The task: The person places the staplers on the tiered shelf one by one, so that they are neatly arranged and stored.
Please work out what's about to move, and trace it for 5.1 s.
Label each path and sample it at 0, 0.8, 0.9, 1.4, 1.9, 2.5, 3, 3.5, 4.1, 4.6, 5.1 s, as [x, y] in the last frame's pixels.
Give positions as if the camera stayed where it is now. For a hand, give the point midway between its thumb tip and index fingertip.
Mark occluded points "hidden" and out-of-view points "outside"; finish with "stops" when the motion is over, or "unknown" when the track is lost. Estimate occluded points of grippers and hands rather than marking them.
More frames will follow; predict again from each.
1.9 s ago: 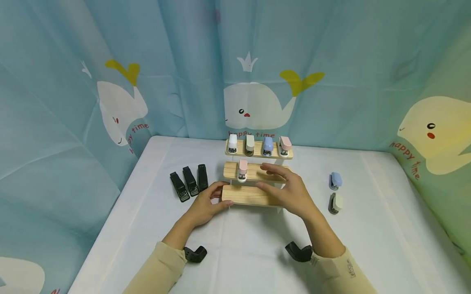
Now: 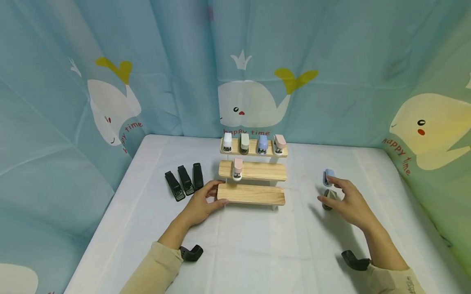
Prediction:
small beige stapler: [329, 198] [330, 199] [331, 199] [331, 199] [329, 199] [325, 197] [321, 196] [314, 194] [306, 191] [300, 187] [286, 182]
right hand: [333, 187] [335, 194] [336, 195] [337, 198] [336, 198] [330, 195] [326, 193] [320, 191] [312, 189] [306, 185] [292, 181]

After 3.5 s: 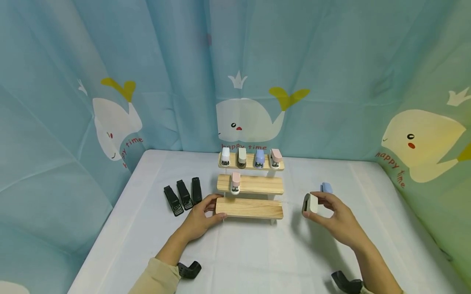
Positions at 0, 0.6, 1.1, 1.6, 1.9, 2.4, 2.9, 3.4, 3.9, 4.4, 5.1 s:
small beige stapler: [310, 204] [302, 201] [296, 197] [282, 192] [275, 190] [267, 188] [259, 182] [255, 181] [253, 180] stops
right hand: [317, 203] [309, 200] [302, 196] [288, 192] [281, 190] [273, 187] [265, 181] [260, 180] stops

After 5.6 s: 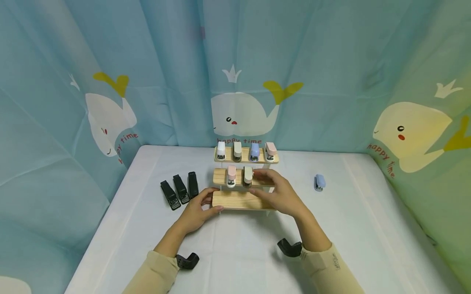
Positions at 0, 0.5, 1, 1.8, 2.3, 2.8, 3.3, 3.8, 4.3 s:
right hand: [261, 181] [276, 180] [287, 179] [312, 178] [320, 175] [324, 178] stops

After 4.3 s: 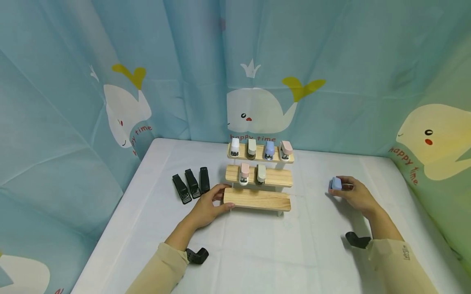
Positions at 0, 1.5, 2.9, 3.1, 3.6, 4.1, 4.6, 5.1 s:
small blue stapler: [336, 184] [321, 185] [308, 183] [305, 182] [294, 180] [286, 177] [279, 176] [278, 176]
right hand: [342, 184] [326, 186] [312, 182] [310, 182] [300, 180] [291, 177] [285, 176] [283, 177]

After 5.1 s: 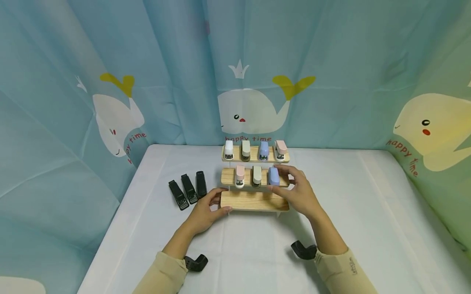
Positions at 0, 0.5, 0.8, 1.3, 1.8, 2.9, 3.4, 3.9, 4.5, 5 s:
right hand: [280, 177] [280, 176] [280, 176] [280, 176] [281, 176] [296, 179] [298, 187] [295, 195] [292, 200] [291, 203]

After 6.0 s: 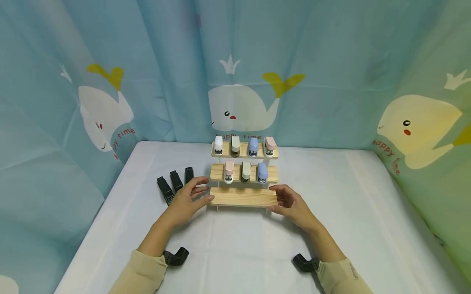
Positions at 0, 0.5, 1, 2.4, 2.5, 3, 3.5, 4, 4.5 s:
black stapler: [165, 189] [165, 189] hidden [169, 191] [169, 191] [167, 191] [166, 190] [169, 189] [174, 190]
left hand: [220, 187] [206, 180] [193, 178] [176, 187] [175, 187] [175, 188] [173, 184] [174, 183] [180, 185]

